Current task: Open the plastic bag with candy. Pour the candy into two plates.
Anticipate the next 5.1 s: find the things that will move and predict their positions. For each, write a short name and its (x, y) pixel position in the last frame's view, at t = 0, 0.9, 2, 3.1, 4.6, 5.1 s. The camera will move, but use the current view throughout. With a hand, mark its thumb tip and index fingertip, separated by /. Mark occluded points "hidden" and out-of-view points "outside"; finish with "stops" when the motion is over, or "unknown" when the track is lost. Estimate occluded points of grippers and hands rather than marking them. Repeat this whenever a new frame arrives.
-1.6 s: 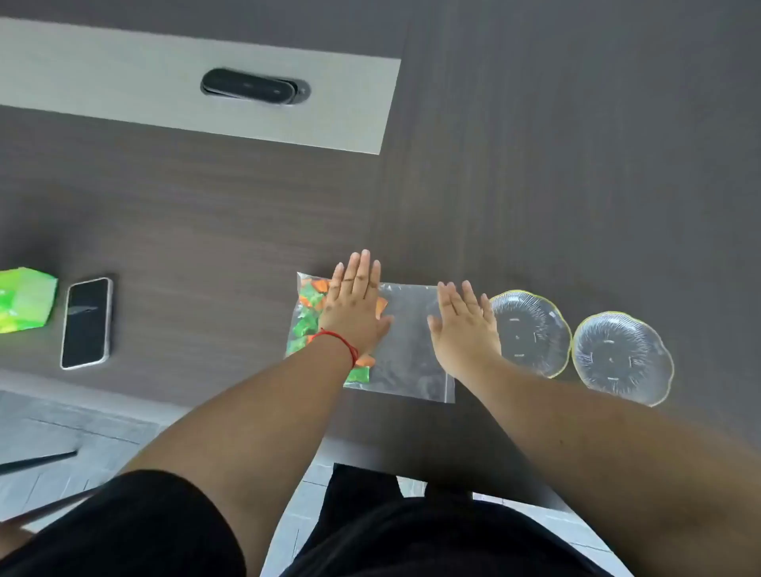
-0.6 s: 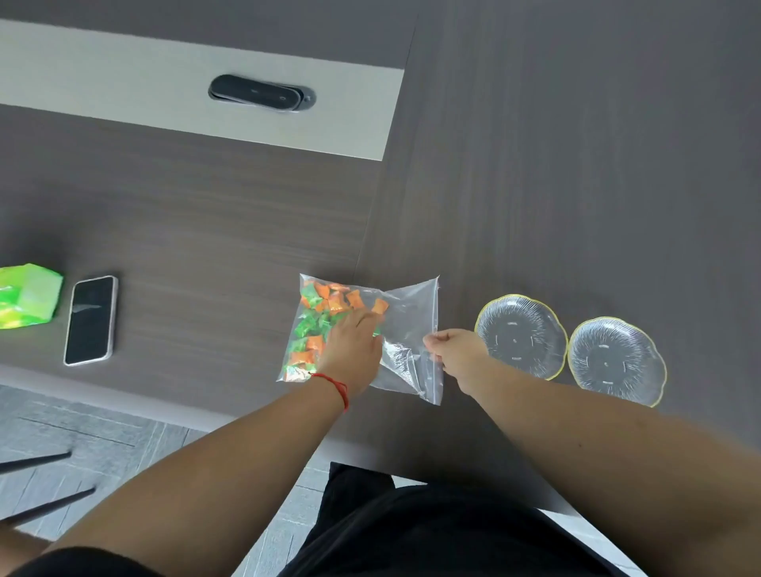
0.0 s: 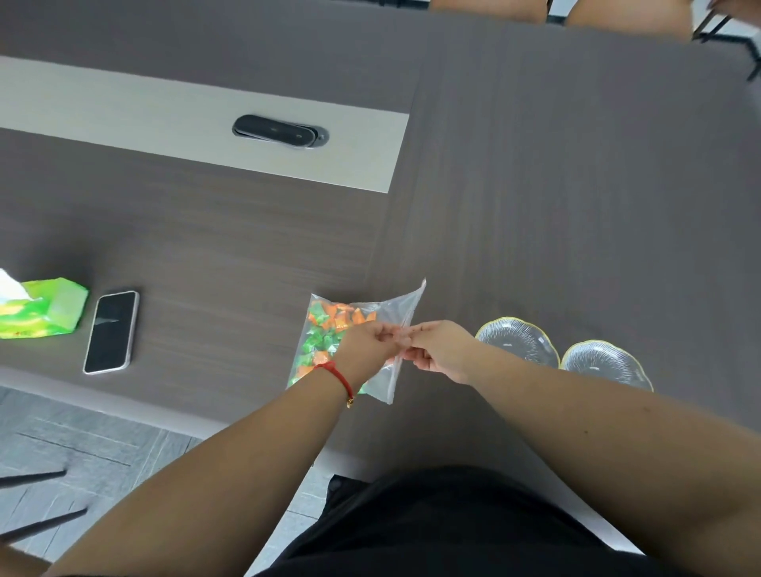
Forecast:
clear zip plastic bag: (357, 345) (354, 353) (357, 350) (371, 350) (379, 280) (445, 314)
left hand: (408, 342)/(407, 334) (397, 339)/(397, 347) (397, 335)/(392, 340) (328, 327)/(329, 335) (352, 371)/(344, 360) (335, 296)/(347, 300)
right hand: (400, 341)/(395, 341) (397, 331)/(402, 342) (403, 330)/(398, 338) (460, 332)/(463, 335) (371, 207)/(360, 215) (537, 273)/(524, 277)

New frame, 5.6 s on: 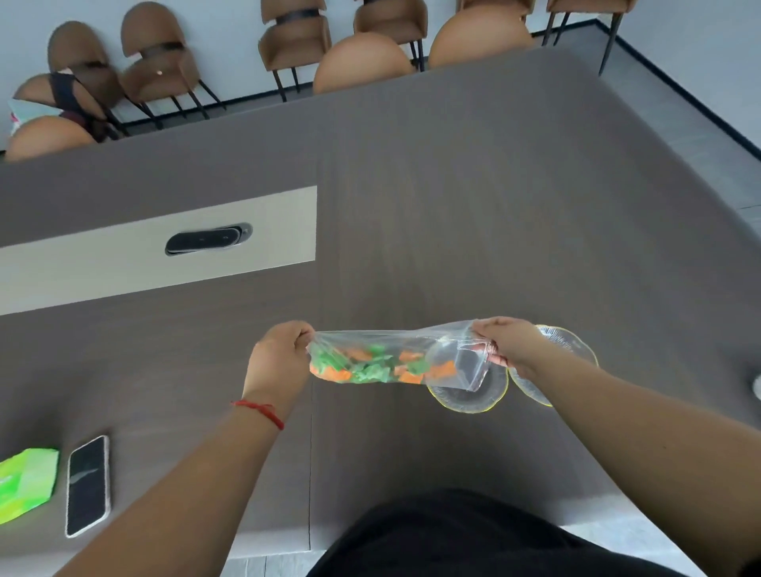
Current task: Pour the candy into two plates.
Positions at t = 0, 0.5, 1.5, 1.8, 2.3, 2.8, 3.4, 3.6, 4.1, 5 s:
clear zip plastic bag: (398, 356) (408, 348) (411, 340) (402, 339) (375, 349) (387, 360) (509, 335) (532, 332) (547, 322) (580, 312)
left hand: (299, 338)/(310, 348) (320, 315)/(331, 323) (326, 300)/(339, 301) (314, 300)/(326, 300) (267, 331)/(287, 338) (287, 352)/(300, 360) (438, 282)/(446, 291) (477, 266)/(479, 277) (541, 236)/(531, 245) (659, 223)/(614, 241)
right hand: (474, 326)/(472, 329) (483, 330)/(483, 336) (486, 326)/(486, 332) (479, 323)/(478, 332) (458, 324)/(450, 329) (477, 318)/(466, 322) (622, 356)/(605, 355) (635, 364)/(628, 362) (631, 369)/(625, 369) (650, 374)/(636, 371)

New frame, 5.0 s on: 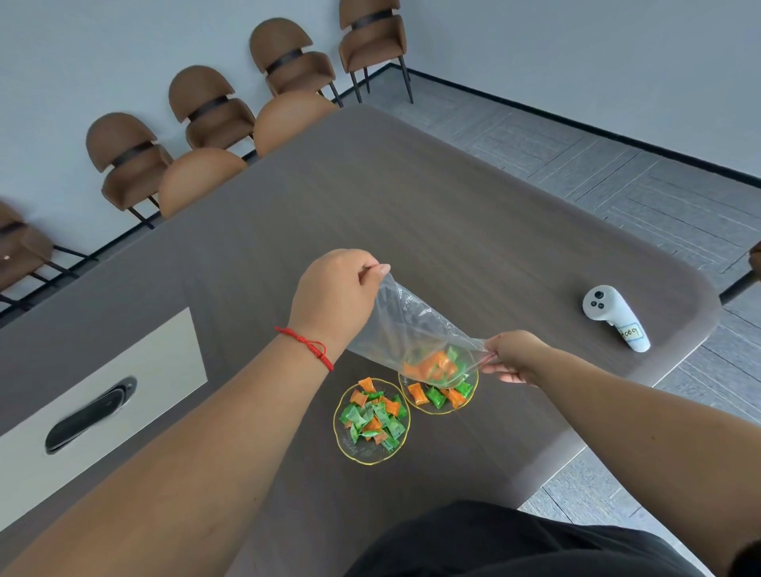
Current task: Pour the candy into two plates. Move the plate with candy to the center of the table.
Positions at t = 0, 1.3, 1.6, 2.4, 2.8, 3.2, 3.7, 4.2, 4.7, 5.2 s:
clear zip plastic bag: (410, 331) (363, 307) (359, 294) (369, 334) (369, 334) (369, 334) (369, 334) (369, 334) hidden hidden
gold-rimmed glass plate: (371, 421) (371, 421) (371, 421) (371, 421) (371, 421) (309, 428) (165, 435) (91, 401) (130, 373) (143, 368)
gold-rimmed glass plate: (439, 376) (439, 376) (439, 376) (439, 376) (438, 376) (386, 369) (252, 363) (174, 349) (191, 330) (196, 330)
left hand: (382, 260)/(367, 283) (272, 292)/(281, 303) (283, 338)/(291, 337) (318, 420)/(324, 427) (334, 440)/(341, 447) (276, 456)/(285, 464) (132, 468)/(145, 474) (73, 430)/(79, 430) (128, 396)/(125, 395) (137, 391)/(139, 389)
right hand: (493, 349)/(482, 352) (441, 262)/(439, 269) (430, 268)/(425, 269) (436, 326)/(447, 320) (447, 339)/(454, 346) (399, 330)/(405, 339) (268, 322)/(280, 333) (201, 315)/(208, 328) (221, 317)/(222, 320) (226, 318)/(228, 322)

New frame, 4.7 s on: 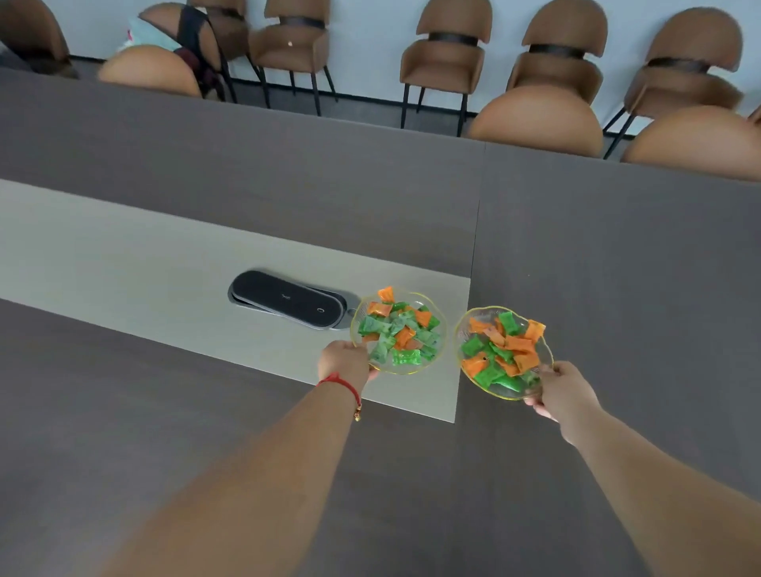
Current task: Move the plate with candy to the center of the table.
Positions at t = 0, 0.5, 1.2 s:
gold-rimmed glass plate: (504, 352) (490, 342) (485, 343)
left hand: (365, 350)/(368, 351) (362, 335)/(368, 337) (360, 325)/(362, 331)
right hand: (547, 369)/(538, 369) (532, 362)/(524, 364) (530, 354)/(521, 363)

